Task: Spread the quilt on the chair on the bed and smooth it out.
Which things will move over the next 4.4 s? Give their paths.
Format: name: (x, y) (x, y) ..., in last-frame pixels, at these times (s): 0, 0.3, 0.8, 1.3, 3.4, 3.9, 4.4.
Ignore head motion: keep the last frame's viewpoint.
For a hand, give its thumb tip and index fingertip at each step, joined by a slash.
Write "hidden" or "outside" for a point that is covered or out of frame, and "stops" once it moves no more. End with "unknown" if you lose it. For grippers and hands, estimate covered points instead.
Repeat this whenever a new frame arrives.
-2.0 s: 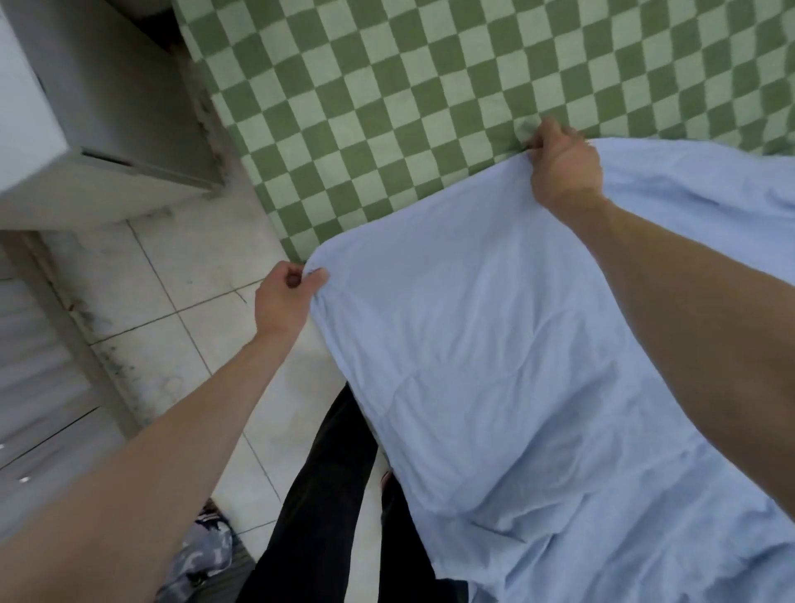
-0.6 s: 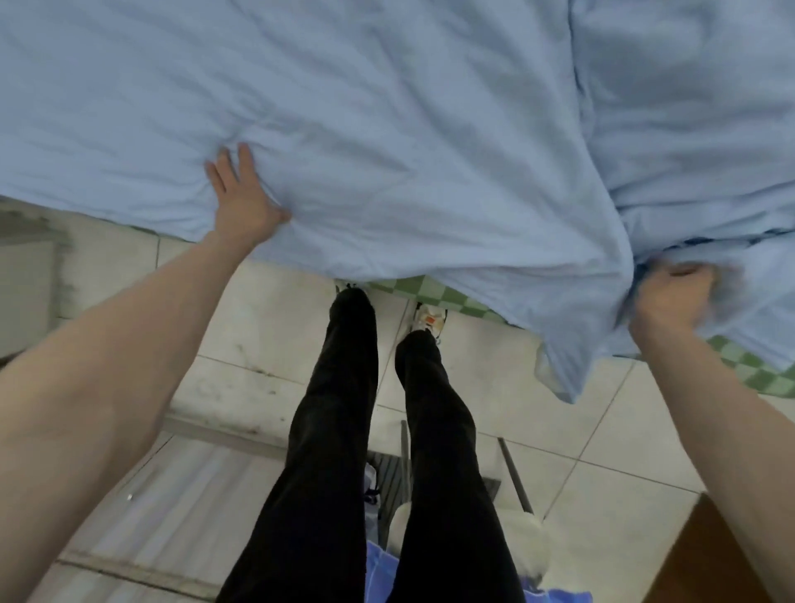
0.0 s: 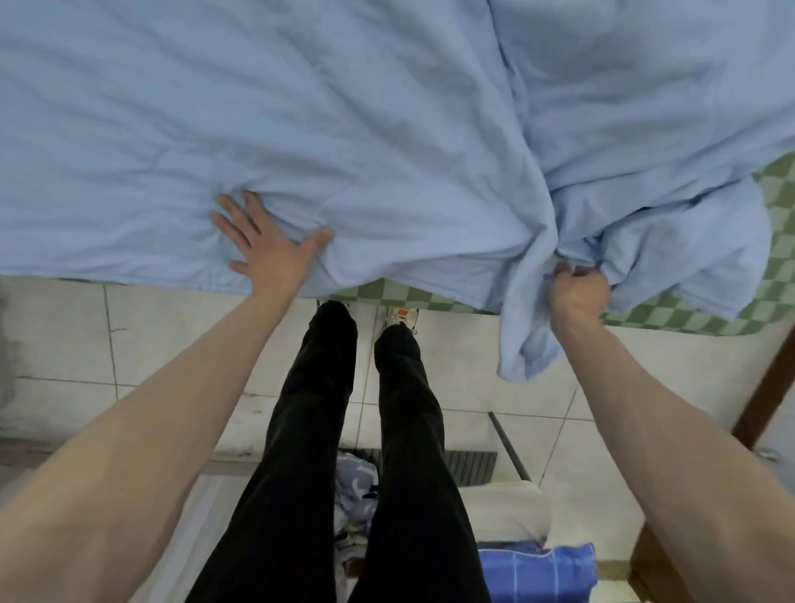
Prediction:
light blue quilt: (410, 143) (458, 148) (518, 156) (480, 159) (614, 111) (585, 131) (749, 120)
left hand: (335, 230)/(244, 199) (341, 232)/(246, 197) (376, 236)/(336, 218) (445, 313)/(456, 290) (707, 245)/(629, 256) (723, 250)/(628, 259) (724, 245)/(664, 264)
right hand: (568, 265)/(567, 272) (793, 260)/(772, 279) (701, 246)/(749, 246) (645, 301)/(639, 307) outside outside outside

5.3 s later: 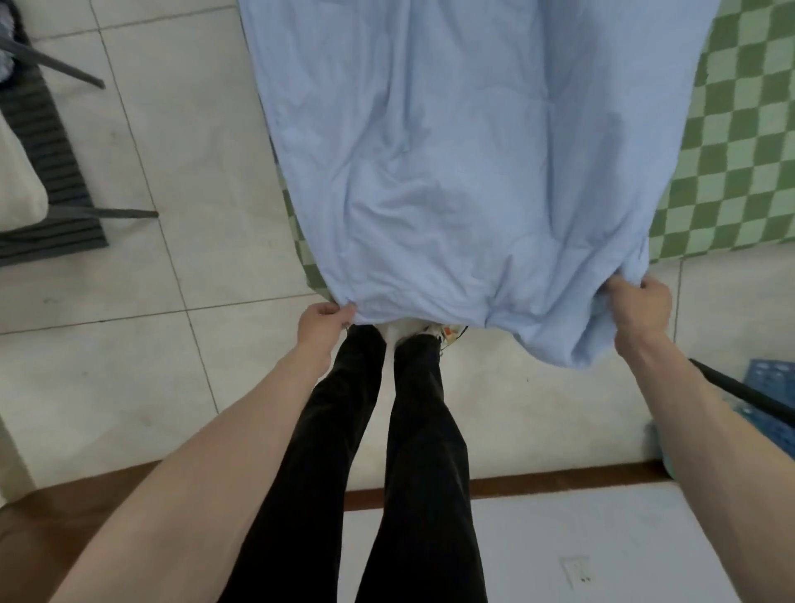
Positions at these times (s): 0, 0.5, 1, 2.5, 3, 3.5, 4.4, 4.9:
light blue quilt: (466, 137) (495, 135) (492, 143) (461, 171) (475, 181) (476, 171) outside outside
left hand: (356, 304)/(345, 312) (316, 302)/(321, 307) (355, 340)/(353, 338) (402, 427)/(391, 407) (400, 444)/(403, 437) (374, 421)/(360, 410) (589, 158)/(554, 126) (584, 171)/(543, 137)

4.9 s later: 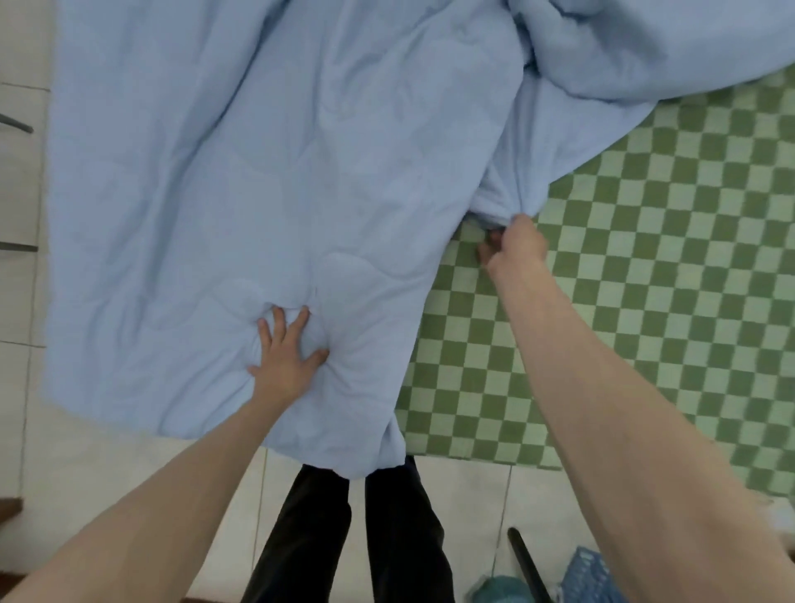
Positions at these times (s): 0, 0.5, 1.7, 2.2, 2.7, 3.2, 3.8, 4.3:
light blue quilt: (292, 180) (373, 196) (478, 278) (506, 275) (564, 246) (657, 251) (658, 334) (693, 394)
left hand: (325, 349)/(302, 310) (430, 427)/(436, 402) (573, 474)/(560, 448) (550, 512)/(533, 513) (734, 470)/(712, 471) outside (651, 487)/(638, 485) (634, 593)/(635, 547)
right hand: (505, 223)/(500, 212) outside outside (788, 519)/(774, 520) outside outside outside outside

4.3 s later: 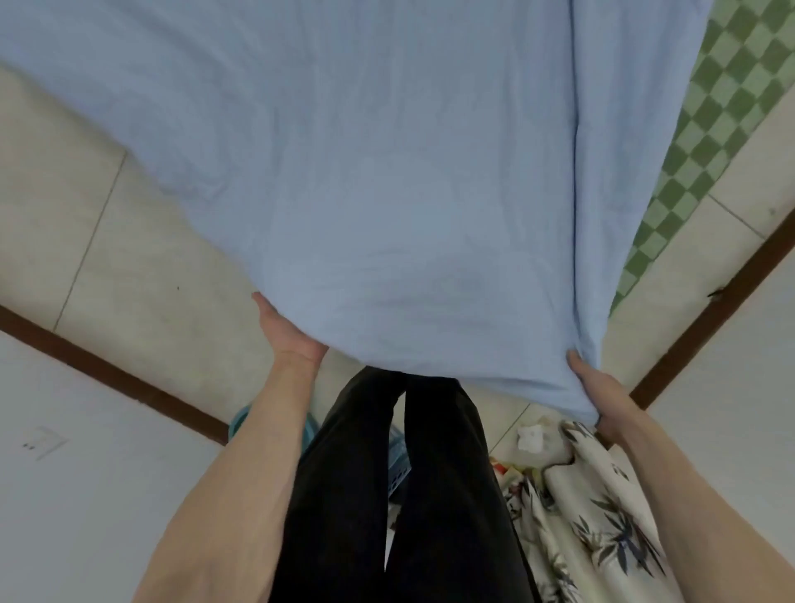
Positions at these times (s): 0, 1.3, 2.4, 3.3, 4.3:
light blue quilt: (397, 155) (406, 186) (485, 38) (532, 1) outside
left hand: (268, 289)/(295, 268) (318, 414)/(321, 418) (624, 232)/(596, 228) (723, 206)/(715, 190) outside
right hand: (568, 348)/(558, 368) (586, 406)/(591, 421) (672, 49)/(666, 63) outside/(794, 8) outside

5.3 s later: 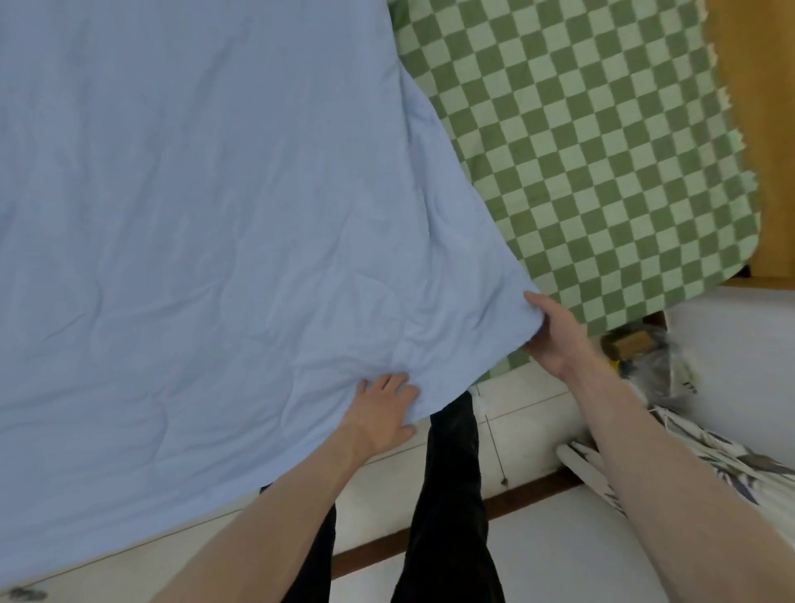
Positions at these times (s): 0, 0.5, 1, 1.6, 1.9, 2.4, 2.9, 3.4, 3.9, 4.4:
light blue quilt: (224, 249) (312, 235) (303, 229) (291, 208) (295, 75) outside outside (32, 315) stops
left hand: (411, 425)/(413, 386) (479, 389)/(469, 370) (515, 384)/(505, 350) (511, 277)/(512, 264) (468, 40)/(441, 60) (444, 15)/(450, 19) outside (572, 70)/(542, 44) (680, 121)/(659, 97) (710, 240)/(699, 216)
right hand: (521, 292)/(507, 294) (556, 332)/(552, 337) (497, 206)/(502, 215) (522, 157)/(522, 158) outside outside outside outside (557, 3)/outside (637, 130)/(645, 90)

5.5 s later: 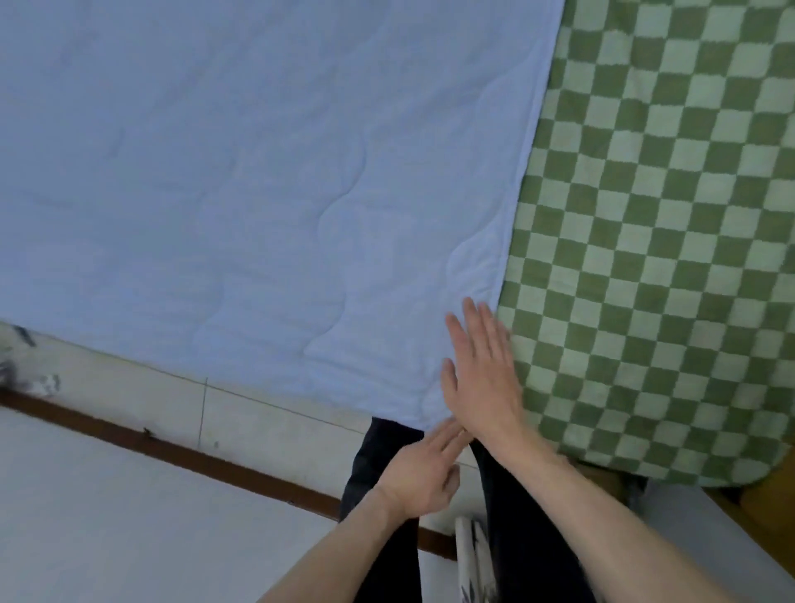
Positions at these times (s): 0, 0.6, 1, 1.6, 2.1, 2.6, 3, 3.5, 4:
left hand: (458, 466)/(471, 422) (302, 398)/(268, 377) (88, 307)/(64, 295) outside outside outside outside outside outside
right hand: (451, 357)/(454, 312) (291, 310)/(272, 284) (242, 359)/(213, 336) (10, 229)/(0, 194) outside outside outside outside outside

